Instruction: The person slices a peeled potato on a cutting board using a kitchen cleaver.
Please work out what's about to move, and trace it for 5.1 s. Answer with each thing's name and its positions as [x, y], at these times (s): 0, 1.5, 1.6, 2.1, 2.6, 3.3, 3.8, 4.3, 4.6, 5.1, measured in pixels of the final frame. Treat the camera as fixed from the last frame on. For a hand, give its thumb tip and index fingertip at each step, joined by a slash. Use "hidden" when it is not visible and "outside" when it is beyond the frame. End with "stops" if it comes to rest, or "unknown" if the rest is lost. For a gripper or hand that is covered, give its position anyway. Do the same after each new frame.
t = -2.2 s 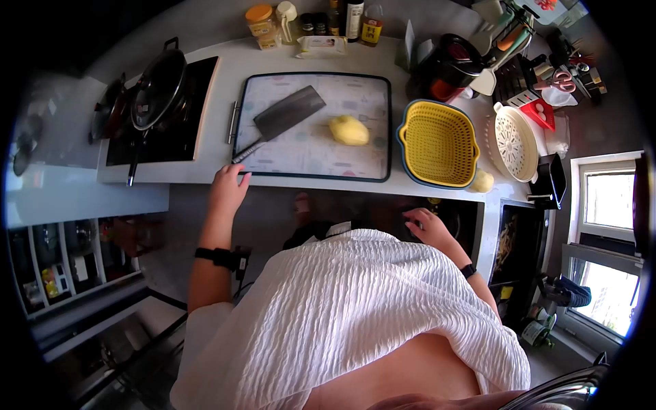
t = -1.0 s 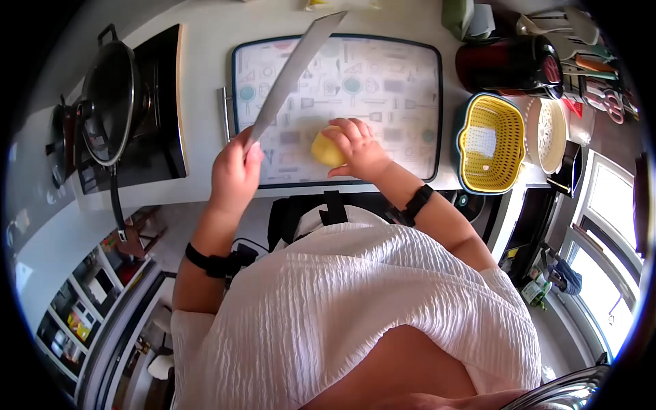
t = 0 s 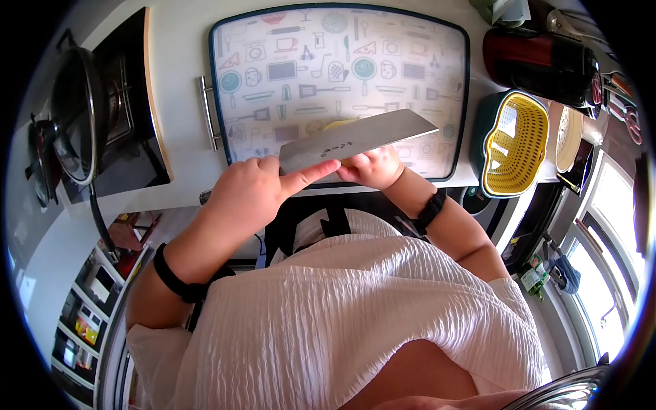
steel kitchen cleaver: [351, 140] [361, 128] [358, 137] [345, 145] [360, 130] [355, 140] [347, 149] [347, 152] [348, 152] [366, 132]
peeled yellow potato: [339, 127] [341, 158] [341, 152] [343, 125] [341, 159] [345, 161] [345, 126] stops
left hand: [279, 179]/[326, 162] [299, 160]/[349, 145] [286, 171]/[334, 158] [273, 184]/[323, 169] [292, 162]/[336, 146] [278, 176]/[325, 162] [269, 188]/[315, 174] [272, 195]/[322, 180] [273, 196]/[323, 180] [296, 164]/[342, 152]

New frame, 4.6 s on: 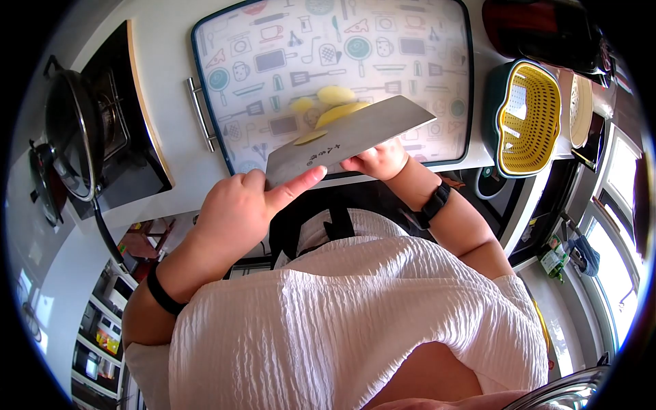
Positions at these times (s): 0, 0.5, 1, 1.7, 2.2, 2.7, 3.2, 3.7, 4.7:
steel kitchen cleaver: [343, 138] [363, 116] [349, 138] [354, 134] [352, 137] [363, 113] [352, 136] stops
left hand: [269, 194]/[319, 171] [292, 157]/[339, 140] [272, 193]/[323, 172] [278, 186]/[324, 166] [275, 194]/[318, 172] [295, 156]/[343, 136] [277, 191]/[319, 170] [275, 197]/[317, 176] [279, 195]/[324, 173]

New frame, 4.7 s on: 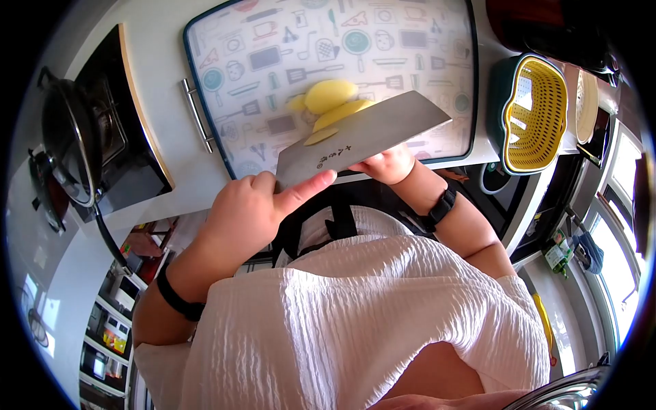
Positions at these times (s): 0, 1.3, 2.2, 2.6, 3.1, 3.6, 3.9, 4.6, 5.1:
steel kitchen cleaver: [356, 136] [359, 121] [359, 140] [361, 117] [362, 142] [364, 138] [362, 120] [363, 145] [364, 132]
left hand: [277, 197]/[322, 175] [284, 175]/[328, 150] [277, 204]/[324, 179] [290, 167]/[333, 144] [281, 202]/[334, 181] [282, 203]/[330, 176] [290, 174]/[334, 150] [282, 210]/[334, 186] [289, 192]/[335, 166]

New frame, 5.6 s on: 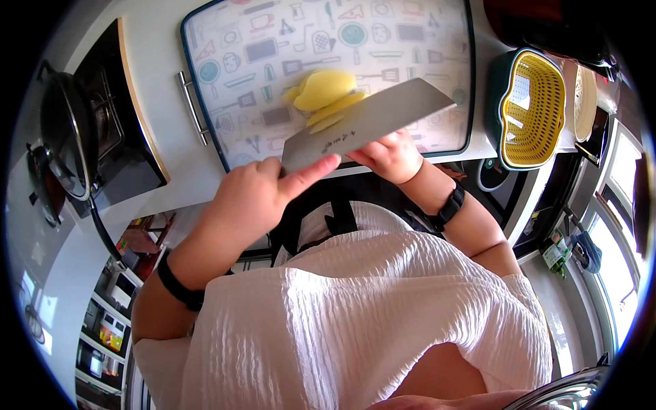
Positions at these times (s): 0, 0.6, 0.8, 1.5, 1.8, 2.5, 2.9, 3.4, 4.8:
steel kitchen cleaver: [361, 123] [361, 136] [361, 135] [354, 111] [360, 119] [353, 124] [344, 110] [345, 112] [357, 139]
peeled yellow potato: hidden [340, 110] [340, 109] [341, 141] [344, 143] [343, 136] [342, 132] [340, 144] [337, 112]
left hand: [283, 181]/[330, 159] [280, 203]/[331, 176] [282, 201]/[331, 172] [284, 164]/[331, 136] [287, 172]/[332, 149] [280, 181]/[322, 156] [274, 161]/[312, 132] [269, 181]/[303, 154] [281, 204]/[326, 179]

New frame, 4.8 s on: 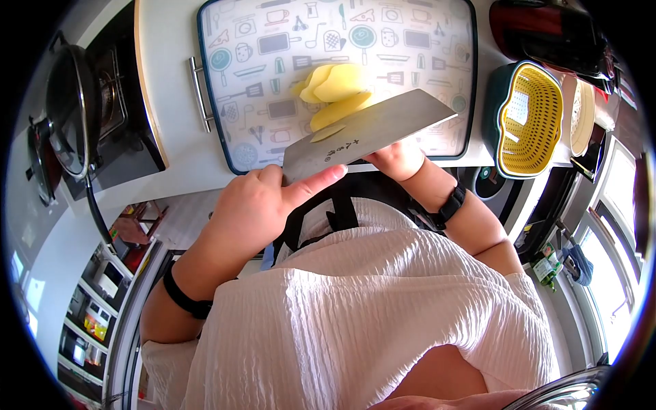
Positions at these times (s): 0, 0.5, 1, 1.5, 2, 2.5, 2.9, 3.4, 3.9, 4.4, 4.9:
steel kitchen cleaver: [362, 133] [361, 119] [370, 114] [365, 133] [363, 128] [365, 109] [370, 131] [362, 135] [363, 133] [355, 107] [360, 138]
peeled yellow potato: [342, 109] [343, 109] [343, 110] [343, 110] [343, 110] [343, 110] [344, 110] [343, 112] [343, 112] [347, 129] [345, 113]
left hand: [282, 193]/[329, 170] [292, 170]/[339, 146] [289, 167]/[335, 145] [284, 193]/[332, 169] [285, 187]/[331, 163] [296, 154]/[341, 134] [290, 188]/[337, 167] [283, 197]/[331, 173] [284, 195]/[334, 169] [281, 151]/[322, 129] [287, 197]/[326, 175]

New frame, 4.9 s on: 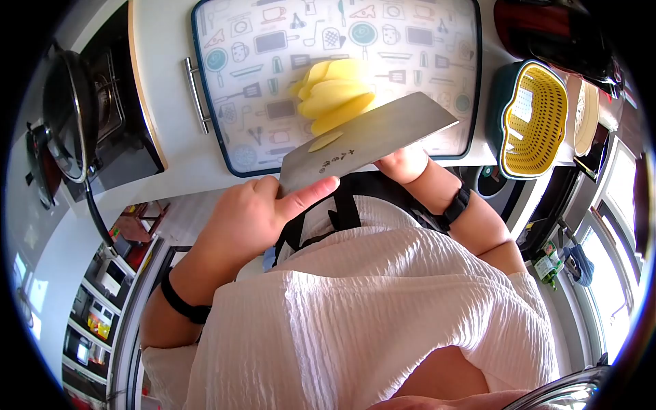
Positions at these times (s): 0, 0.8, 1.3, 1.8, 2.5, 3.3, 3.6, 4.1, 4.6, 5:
steel kitchen cleaver: [360, 140] [362, 133] [361, 113] [362, 144] [360, 146] [360, 136] [362, 120] [373, 130] [366, 147] [363, 142]
peeled yellow potato: [344, 113] [345, 129] [346, 140] [345, 116] [344, 116] hidden hidden hidden [348, 120] [346, 117]
left hand: [286, 201]/[325, 180] [284, 196]/[333, 170] [289, 162]/[332, 137] [294, 205]/[329, 183] [288, 211]/[327, 186] [285, 197]/[331, 173] [290, 171]/[333, 146] [298, 189]/[336, 169] [292, 213]/[327, 191] [292, 208]/[331, 181]

